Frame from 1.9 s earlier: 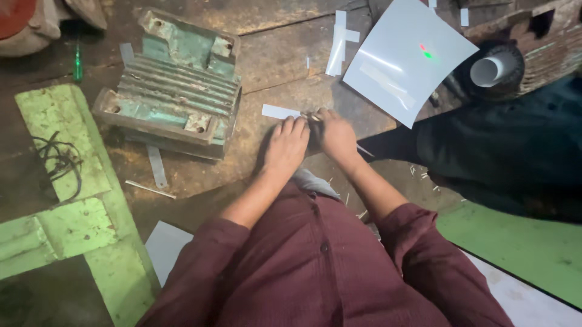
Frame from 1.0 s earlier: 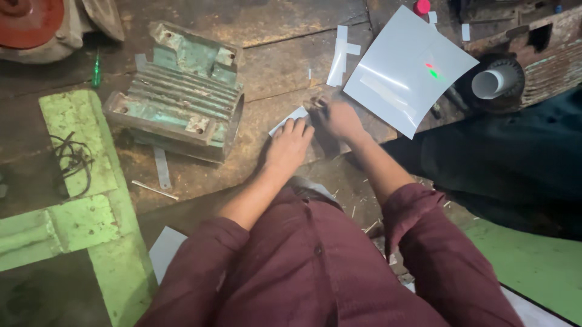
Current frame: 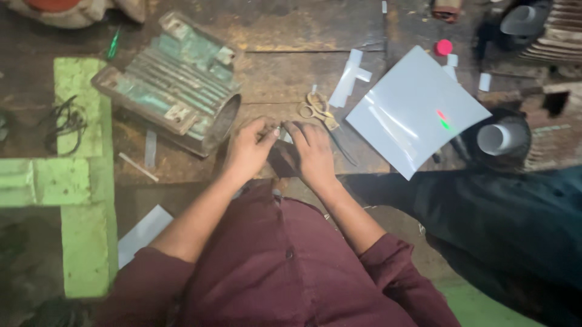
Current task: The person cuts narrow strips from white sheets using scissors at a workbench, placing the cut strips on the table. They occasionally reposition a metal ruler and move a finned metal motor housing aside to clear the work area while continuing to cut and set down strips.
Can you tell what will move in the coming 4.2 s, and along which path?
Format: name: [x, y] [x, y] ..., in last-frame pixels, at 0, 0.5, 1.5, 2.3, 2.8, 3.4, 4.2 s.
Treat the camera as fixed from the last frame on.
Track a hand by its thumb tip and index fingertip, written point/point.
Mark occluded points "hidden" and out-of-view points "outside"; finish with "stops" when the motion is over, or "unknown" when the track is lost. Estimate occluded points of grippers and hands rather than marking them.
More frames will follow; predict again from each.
short white plastic strip: [284, 134] [242, 127] hidden hidden hidden hidden hidden
green finned metal motor housing: [175, 87] [175, 87] [175, 87] [181, 88] [200, 86] [200, 78] [223, 80]
left hand: [276, 132]/[275, 126] [225, 173]/[222, 162] [213, 186]/[211, 177] [166, 140]/[167, 137] [181, 107]/[165, 92] [213, 114]/[204, 95] [220, 101]/[222, 95]
right hand: [284, 149]/[287, 122] [246, 138]/[245, 121] [232, 120]/[238, 106] [238, 126]/[237, 105] [266, 117]/[270, 103] [288, 109]/[285, 98] [299, 107]/[297, 100]

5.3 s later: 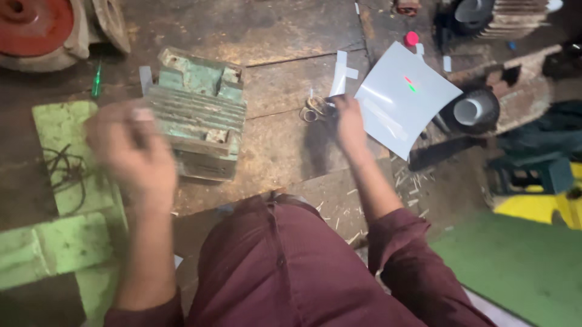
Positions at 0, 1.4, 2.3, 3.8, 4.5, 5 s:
brass-handled scissors: [326, 116] [326, 116] [326, 116] [326, 116] [332, 134] [324, 142]
short white plastic strip: hidden [305, 189] [316, 170] [313, 171] [280, 138] [280, 139]
left hand: [151, 112]/[145, 109] [302, 176]/[303, 168] [317, 180]/[308, 161] [307, 170]/[303, 164] [297, 157]/[300, 139] [297, 163]/[301, 139]
right hand: [324, 117]/[322, 97] [319, 178]/[319, 169] [323, 168]/[324, 162] [315, 179]/[317, 171] [318, 129]/[319, 118] [308, 137]/[306, 126]

